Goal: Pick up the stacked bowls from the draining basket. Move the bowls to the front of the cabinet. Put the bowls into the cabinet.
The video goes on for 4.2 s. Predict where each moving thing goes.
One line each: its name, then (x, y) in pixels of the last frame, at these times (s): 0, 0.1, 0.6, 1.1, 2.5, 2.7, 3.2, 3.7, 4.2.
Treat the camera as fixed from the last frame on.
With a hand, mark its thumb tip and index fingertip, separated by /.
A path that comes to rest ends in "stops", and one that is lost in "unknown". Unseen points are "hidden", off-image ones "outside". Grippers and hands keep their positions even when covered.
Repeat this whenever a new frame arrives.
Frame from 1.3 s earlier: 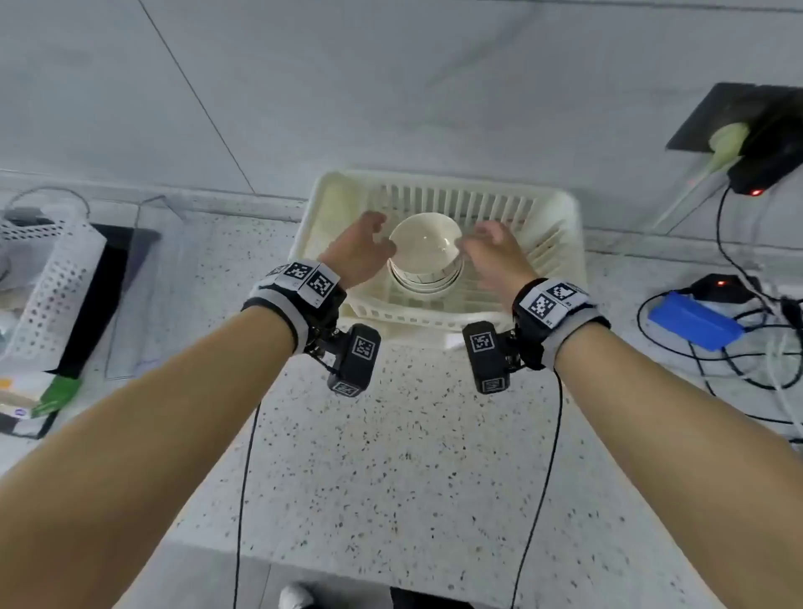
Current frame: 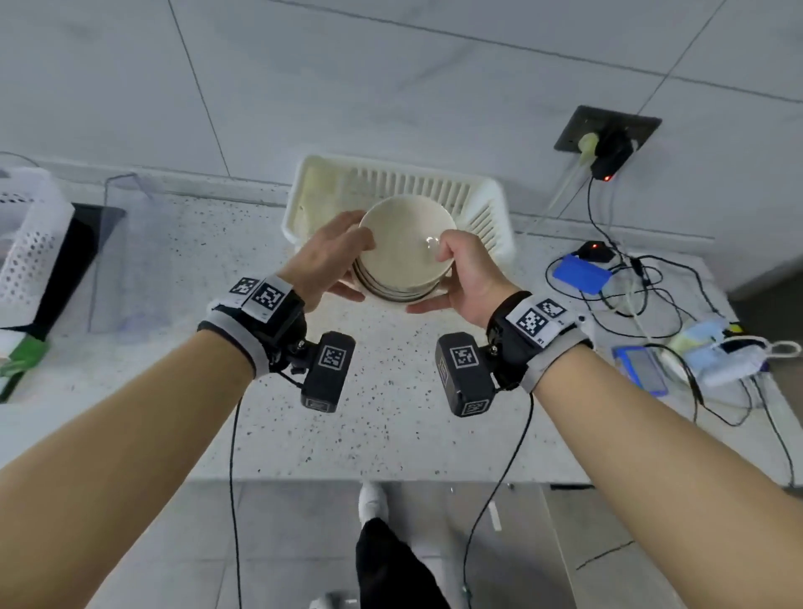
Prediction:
stack of white bowls: (404, 249) (405, 289) (407, 459) (433, 598) (404, 428) stops
left hand: (373, 246)/(377, 224) (370, 289)/(376, 263) (363, 464)/(370, 417) outside/(397, 565) (391, 422)/(388, 419) (377, 427)/(383, 424) (400, 448)/(393, 413) (398, 443)/(392, 412) (397, 441)/(392, 409)
right hand: (433, 258)/(417, 244) (435, 304)/(421, 286) (443, 490)/(423, 442) outside/(444, 574) (424, 414)/(416, 411) (428, 422)/(429, 408) (404, 444)/(422, 410) stops

